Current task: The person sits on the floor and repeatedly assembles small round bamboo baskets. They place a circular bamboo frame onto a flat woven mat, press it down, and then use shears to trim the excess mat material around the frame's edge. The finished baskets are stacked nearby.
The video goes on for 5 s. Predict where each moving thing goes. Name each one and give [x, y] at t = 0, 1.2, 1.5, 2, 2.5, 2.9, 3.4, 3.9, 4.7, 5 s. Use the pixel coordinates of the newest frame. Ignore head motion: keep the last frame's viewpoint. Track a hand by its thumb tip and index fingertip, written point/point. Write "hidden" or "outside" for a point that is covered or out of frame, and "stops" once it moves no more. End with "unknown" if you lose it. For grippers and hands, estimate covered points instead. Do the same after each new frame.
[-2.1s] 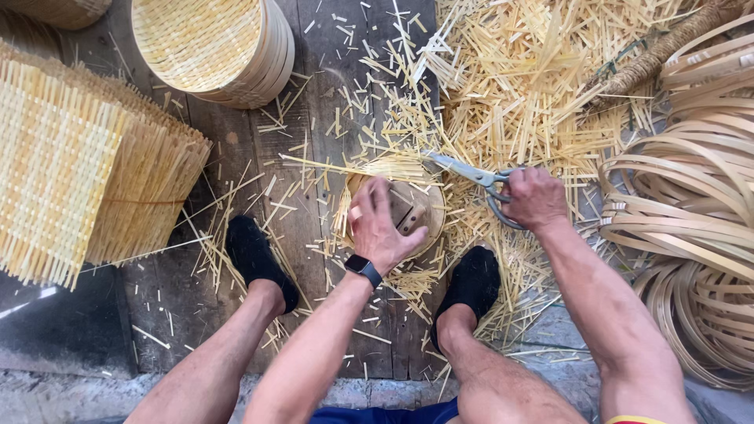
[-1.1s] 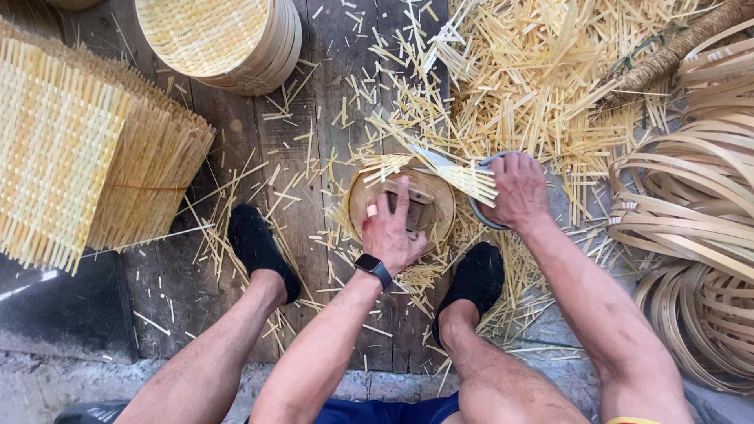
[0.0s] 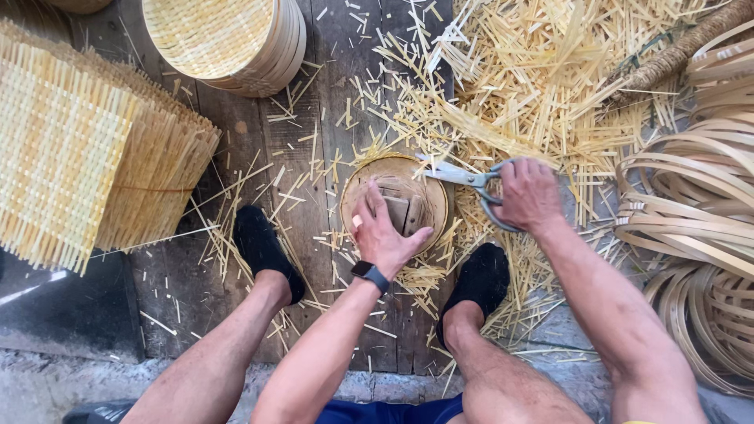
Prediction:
large metal shears: [481, 181] [480, 185] [481, 179] [533, 153] stops
round wooden mold with handle: [398, 210] [410, 218] [412, 220] [412, 227] [413, 226] [414, 225] [416, 200] [420, 195] [533, 207] [546, 210]
round woven bamboo basket: [395, 207] [406, 215] [408, 217] [413, 222] [415, 224] [414, 224] [416, 201] [407, 197] [405, 201] [393, 198]
left hand: [426, 230]/[365, 178] [401, 250]/[437, 204] [387, 251]/[440, 218] [406, 179]/[400, 171] [391, 172]/[382, 159] [373, 213]/[364, 208] [394, 238]/[399, 237] [393, 221]/[387, 197] [354, 176]/[358, 182] [407, 195]/[391, 174]
right hand: [491, 192]/[515, 178] [501, 191]/[513, 180] [495, 186]/[512, 183] [463, 211]/[469, 201] [461, 214]/[471, 207] [465, 230]/[467, 228] [452, 236]/[449, 236] [418, 245]/[466, 179] [569, 214]/[545, 189] [523, 225]/[589, 187]

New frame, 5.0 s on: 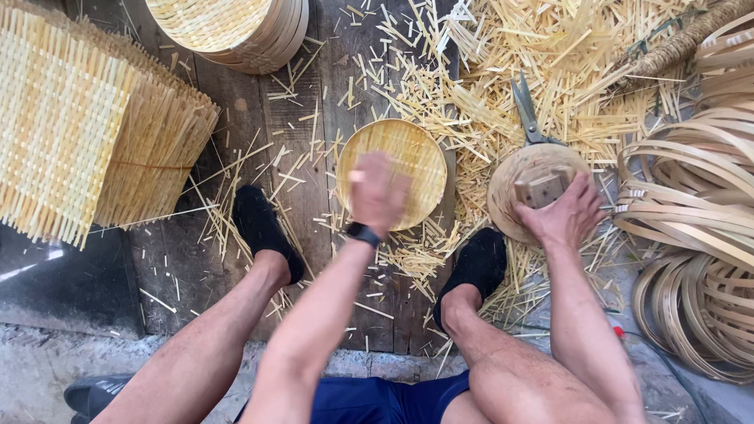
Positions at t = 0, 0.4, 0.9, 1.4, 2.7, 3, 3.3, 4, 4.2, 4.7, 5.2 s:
round woven bamboo basket: [392, 174] [398, 131] outside outside stops
woven bamboo mat: [61, 127] [61, 127] [61, 127] [61, 127] [392, 148] [409, 175] stops
left hand: [405, 176]/[390, 154] [371, 189]/[389, 175] [232, 39]/[241, 25] [295, 71]/[281, 40] [357, 232]/[378, 211] [379, 218]/[362, 190] [343, 184]/[333, 170] [321, 144]/[300, 128] [319, 143]/[299, 126] [300, 137]/[284, 122] [468, 112]/[512, 126]
right hand: [518, 208]/[584, 170] [522, 208]/[587, 179] [522, 208]/[588, 178] [532, 197]/[564, 171] [496, 184]/[472, 179] [459, 189]/[463, 177] [451, 193]/[457, 179] outside outside outside outside

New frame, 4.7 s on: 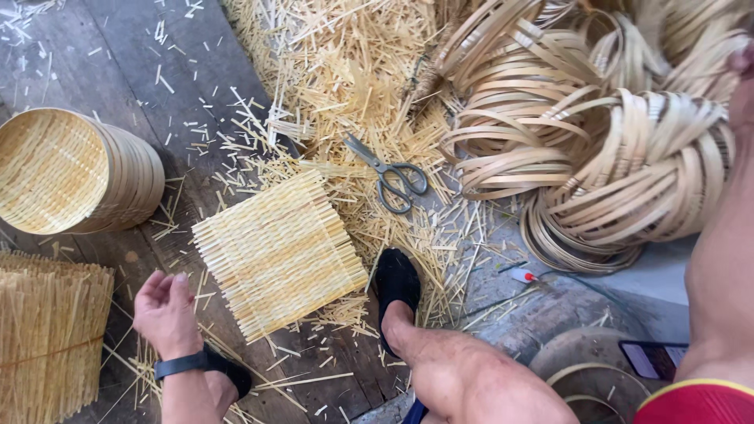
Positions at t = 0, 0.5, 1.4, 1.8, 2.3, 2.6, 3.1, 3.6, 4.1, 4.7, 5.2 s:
woven bamboo mat: [279, 254] [279, 254] [279, 254] [279, 254] [279, 254] [279, 254] [279, 254] [299, 266] [302, 261] [296, 272] [310, 270]
thin bamboo hoop: hidden [389, 218] [265, 257] [293, 271] [300, 261] [308, 251] [307, 249] [303, 273] [308, 265] [305, 273] [311, 270]
left hand: [185, 273]/[166, 268] [262, 201]/[307, 194] [179, 271]/[193, 284] [243, 285]/[232, 279] [253, 282]/[245, 278] [261, 272]/[253, 270] [262, 270]/[256, 269] [265, 257]/[252, 249] [277, 224]/[278, 215] [277, 225]/[282, 224] [285, 217]/[285, 229]
right hand: [746, 32]/[737, 49] [461, 146]/[450, 177] [321, 219]/[316, 223] [338, 246]/[339, 235] [345, 239]/[346, 231] [351, 224]/[355, 218] [349, 227]/[354, 217] [328, 293]/[320, 243] [311, 319]/[280, 283] [298, 294]/[283, 259] [301, 219]/[308, 219]

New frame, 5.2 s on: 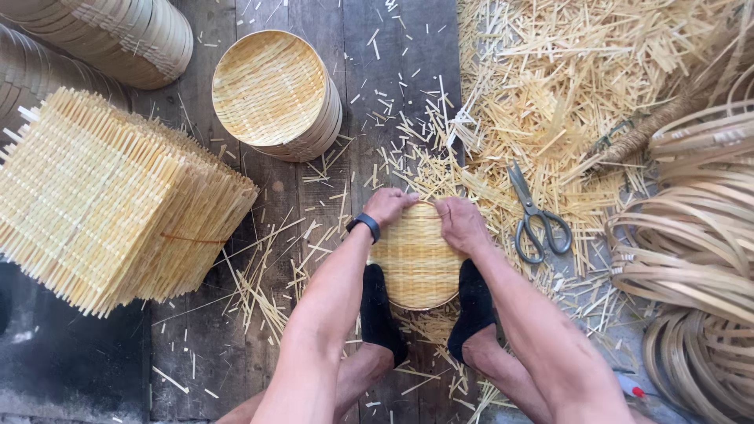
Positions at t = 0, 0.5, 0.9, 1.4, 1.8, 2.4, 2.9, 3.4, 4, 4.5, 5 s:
large metal shears: [531, 211] [531, 211] [531, 211] [531, 211] [531, 211] [523, 218] [539, 265] [501, 263] [482, 248] [486, 251] [493, 248]
round wooden mold with handle: hidden hidden hidden hidden hidden [415, 261] [427, 256] [430, 260] [437, 274] stops
woven bamboo mat: [419, 254] [419, 256] [424, 256] [419, 257] [416, 253] [414, 260] [423, 256] [423, 262] [429, 272] stops
thin bamboo hoop: [419, 254] [420, 257] [423, 256] [419, 257] [417, 254] [415, 261] [424, 257] [423, 262] [430, 272] stops
left hand: [419, 196]/[408, 207] [418, 196]/[405, 210] [416, 196]/[403, 191] [385, 204]/[386, 218] [413, 225]/[395, 217] [389, 298]/[382, 270] [445, 271]/[406, 225] [449, 281]/[417, 232] [450, 294]/[431, 239] [446, 310]/[444, 246] [433, 295]/[424, 241]
right hand: [438, 204]/[439, 207] [446, 201]/[440, 219] [431, 197]/[438, 208] [407, 197]/[418, 212] [498, 209]/[500, 197] [534, 265]/[554, 244] [528, 290]/[540, 286] [501, 283]/[523, 264] [496, 262]/[515, 251] [506, 256]/[516, 250] [505, 251]/[521, 247]

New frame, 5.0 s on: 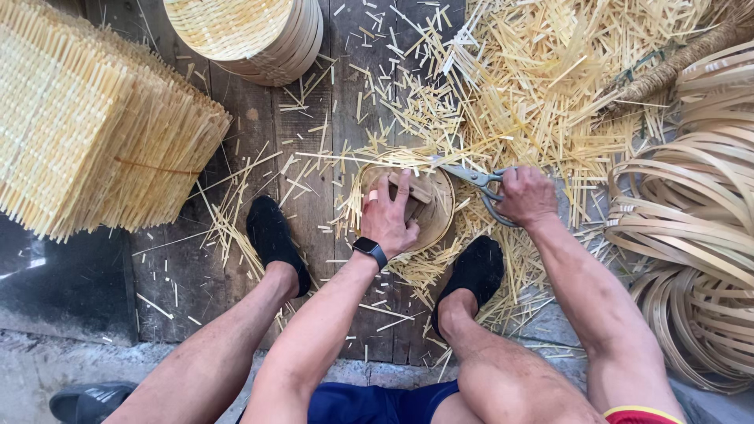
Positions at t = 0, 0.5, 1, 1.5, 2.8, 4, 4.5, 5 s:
large metal shears: [483, 180] [475, 179] [463, 178] [459, 179] [468, 176] [532, 144] [539, 205] [525, 122]
round wooden mold with handle: [410, 206] [411, 212] [403, 209] [408, 212] [408, 210] [403, 212] [401, 210] [399, 220]
left hand: [409, 225]/[403, 169] [402, 237]/[428, 184] [430, 222]/[409, 189] [419, 241]/[428, 208] [402, 242]/[426, 182] [422, 248]/[433, 197] [422, 247]/[431, 197] [388, 179]/[376, 159]
right hand: [493, 184]/[510, 181] [490, 187]/[505, 178] [485, 190]/[497, 177] [486, 189]/[496, 178] [501, 176]/[501, 176] [524, 177]/[538, 193] [538, 224]/[545, 213] [524, 157]/[532, 159]

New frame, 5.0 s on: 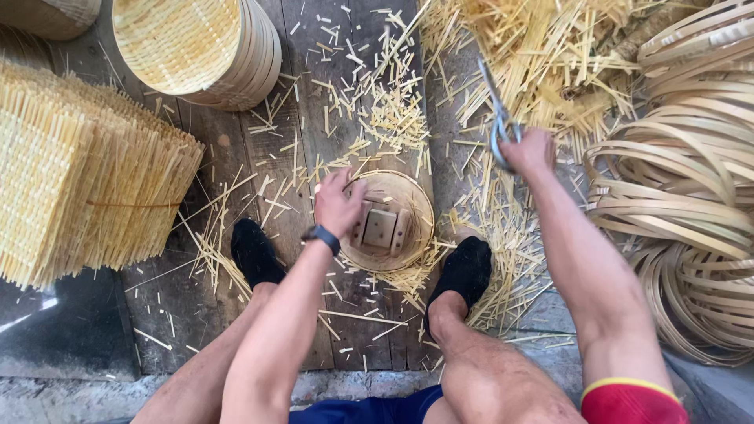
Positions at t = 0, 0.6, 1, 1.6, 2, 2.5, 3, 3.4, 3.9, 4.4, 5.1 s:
large metal shears: [500, 113] [489, 144] stops
round wooden mold with handle: [383, 224] [399, 220] [395, 219] [394, 203] [390, 198] [401, 191] [525, 193] [519, 193] [522, 193] [512, 180] [383, 182]
woven bamboo mat: [383, 220] [399, 217] [395, 218] [394, 204] [390, 198] [387, 188] [361, 193] [353, 171] [155, 23] [151, 13] [151, 13]
thin bamboo hoop: [383, 220] [399, 217] [395, 218] [394, 204] [390, 198] [387, 188] [361, 193] [353, 171] [155, 23] [151, 13] [151, 13]
left hand: [367, 184]/[355, 165] [397, 167]/[393, 163] [348, 202]/[345, 206] [363, 231]/[369, 231] [365, 230]/[369, 227] [361, 199]/[359, 178] [319, 172]/[316, 174] [378, 226]/[387, 205] [193, 88]/[205, 74] [253, 100]/[234, 76] [242, 90]/[215, 61]
right hand: [507, 148]/[516, 148] [441, 194]/[445, 195] [440, 223]/[442, 221] [438, 229]/[436, 230] [430, 224]/[434, 219] [397, 225]/[417, 198] [508, 209]/[550, 192] [508, 210]/[551, 196] [511, 208]/[555, 195] [510, 196]/[536, 186] [437, 204]/[432, 210]

